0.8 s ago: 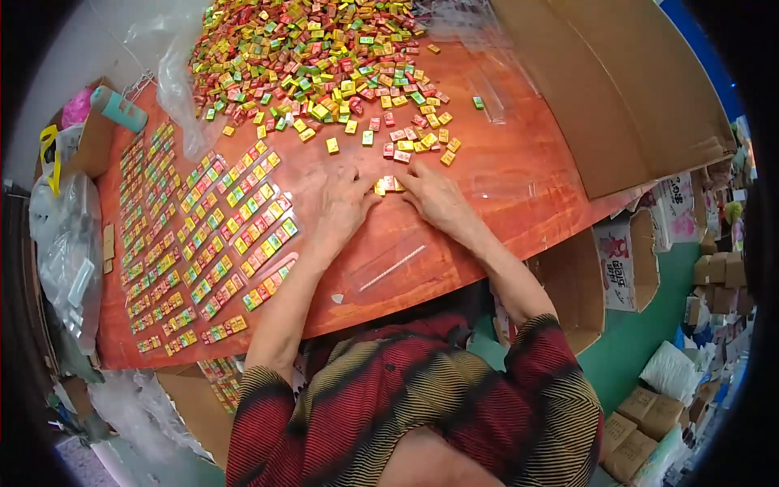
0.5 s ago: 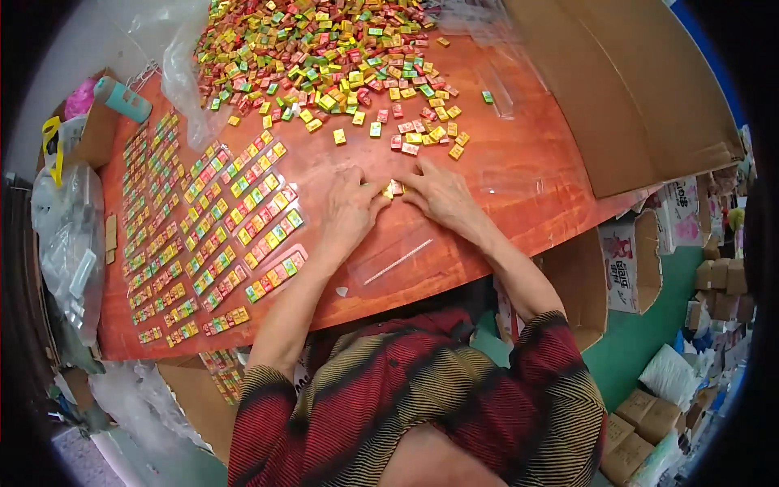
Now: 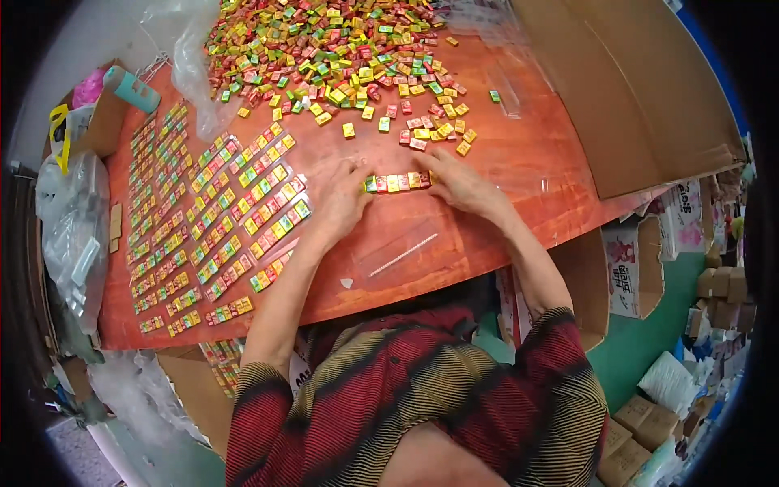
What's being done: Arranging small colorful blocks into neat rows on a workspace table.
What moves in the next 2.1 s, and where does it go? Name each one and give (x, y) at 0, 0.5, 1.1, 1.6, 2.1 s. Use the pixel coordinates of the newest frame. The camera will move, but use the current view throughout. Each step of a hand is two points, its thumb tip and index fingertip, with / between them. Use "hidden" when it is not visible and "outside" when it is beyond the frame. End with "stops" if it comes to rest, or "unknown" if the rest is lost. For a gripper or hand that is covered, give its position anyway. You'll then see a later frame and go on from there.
row of small colorful blocks: (397, 183) (397, 182) (395, 198) (396, 253) (390, 252)
small yellow block: (463, 147) (465, 146) (452, 168) stops
left hand: (373, 198)/(373, 170) (373, 203)/(372, 168) (389, 213)/(388, 191) (397, 278)/(384, 249) (384, 279)/(374, 252)
right hand: (431, 191)/(413, 155) (443, 184)/(431, 157) (413, 202)/(404, 185) (435, 260)/(421, 238) (419, 282)/(414, 241)

